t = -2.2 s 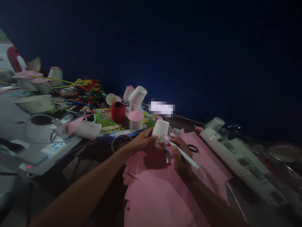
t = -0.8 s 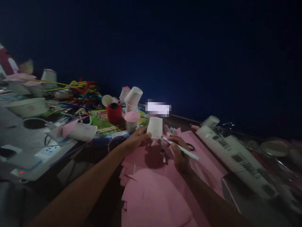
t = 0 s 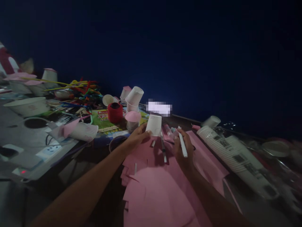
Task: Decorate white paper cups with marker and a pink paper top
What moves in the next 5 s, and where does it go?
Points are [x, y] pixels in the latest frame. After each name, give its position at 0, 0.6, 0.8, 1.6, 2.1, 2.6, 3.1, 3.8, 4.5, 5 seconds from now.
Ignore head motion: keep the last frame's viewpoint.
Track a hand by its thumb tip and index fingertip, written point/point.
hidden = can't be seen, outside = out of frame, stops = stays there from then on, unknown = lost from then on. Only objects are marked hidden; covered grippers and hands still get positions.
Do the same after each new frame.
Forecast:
white marker with pink tip: [182, 143] [169, 142] [174, 139] [173, 122] [172, 123] [174, 139] [175, 141] [173, 143] stops
right hand: [177, 138]/[177, 130] [175, 141]/[172, 130] [177, 138]/[177, 129] [179, 121]/[179, 120] [177, 122]/[177, 121] [169, 137]/[172, 128] [170, 138]/[171, 132] [168, 141]/[171, 132] [167, 143]/[168, 133] [167, 143]/[167, 134]

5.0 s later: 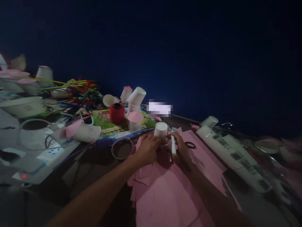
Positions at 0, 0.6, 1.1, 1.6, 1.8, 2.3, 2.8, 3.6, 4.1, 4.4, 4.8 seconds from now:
white marker with pink tip: [173, 144] [189, 152] [181, 164] [179, 163] [179, 163] [175, 167] [173, 167] [174, 166] [191, 136] [178, 133] [178, 133]
small white marker cap: hidden [161, 137] [156, 132] [160, 135] [162, 136] [160, 138] [159, 139] [159, 139] hidden hidden hidden
left hand: [156, 151]/[162, 146] [163, 141]/[165, 133] [158, 133]/[158, 129] [162, 136]/[162, 132] [164, 137]/[165, 133] [163, 135]/[163, 138] [161, 136]/[164, 138] [160, 138]/[163, 140] [155, 132]/[152, 124] [162, 140]/[157, 125] [163, 140]/[156, 125]
right hand: [169, 143]/[170, 134] [186, 147]/[179, 140] [174, 164]/[165, 152] [170, 158]/[164, 150] [169, 155]/[164, 149] [165, 156]/[160, 154] [162, 157]/[162, 159] [163, 157]/[166, 162] [184, 136]/[182, 129] [191, 139]/[189, 127] [193, 136]/[193, 124]

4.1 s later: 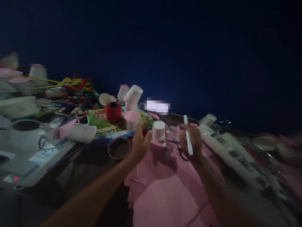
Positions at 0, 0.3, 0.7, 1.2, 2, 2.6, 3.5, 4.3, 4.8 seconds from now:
white marker with pink tip: [188, 135] [175, 132] stops
white marker with blue band: [166, 149] [166, 149] [166, 149] [166, 149] [166, 149] [166, 149] [166, 149] [167, 139] [163, 142]
left hand: [152, 131]/[149, 123] [159, 139]/[154, 124] [160, 139]/[153, 123] [160, 140]/[155, 123] [156, 137]/[154, 127] [154, 141]/[155, 129] [157, 141]/[153, 126] [154, 139]/[154, 126] [155, 139]/[154, 126]
right hand: [181, 135]/[179, 128] [188, 138]/[186, 125] [191, 134]/[191, 123] [167, 143]/[164, 143] [182, 132]/[178, 129] [180, 128]/[177, 128] [186, 143]/[182, 142] [169, 147]/[163, 140] [163, 151]/[161, 145]

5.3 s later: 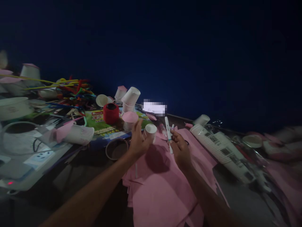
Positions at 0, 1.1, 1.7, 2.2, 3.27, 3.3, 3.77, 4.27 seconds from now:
white marker with blue band: [168, 134] [156, 135] [154, 133] [125, 111] [182, 131] [182, 131] [180, 128] [181, 127]
left hand: [150, 136]/[145, 121] [161, 134]/[158, 140] [157, 132]/[157, 136] [132, 110]/[132, 115] [145, 121]/[143, 120] [147, 125]/[143, 122] [154, 140]/[151, 129] [150, 131]/[153, 129]
right hand: [169, 140]/[169, 131] [159, 148]/[156, 156] [157, 149]/[154, 157] [148, 160]/[152, 165] [188, 130]/[188, 134] [188, 130]/[188, 133] [191, 129]/[184, 127] [193, 126]/[185, 122]

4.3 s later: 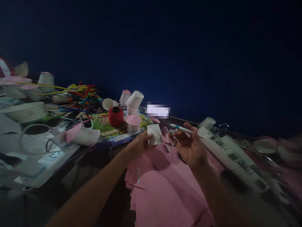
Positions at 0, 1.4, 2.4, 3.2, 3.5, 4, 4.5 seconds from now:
white marker with blue band: [183, 129] hidden [177, 143] [177, 144] [179, 142] [181, 141] [182, 141]

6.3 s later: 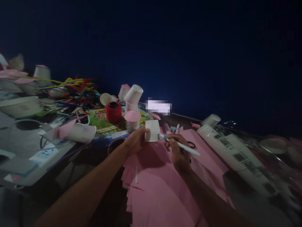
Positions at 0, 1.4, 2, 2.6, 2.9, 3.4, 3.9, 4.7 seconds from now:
white marker with blue band: [180, 145] [177, 147] [176, 148] [181, 145] [185, 143] [176, 145] [174, 147] [173, 147]
right hand: [172, 139]/[168, 138] [168, 143]/[165, 141] [167, 143]/[164, 142] [174, 138]/[170, 139] [178, 135]/[177, 127] [170, 139]/[169, 131] [168, 140]/[167, 132] [166, 141]/[165, 133]

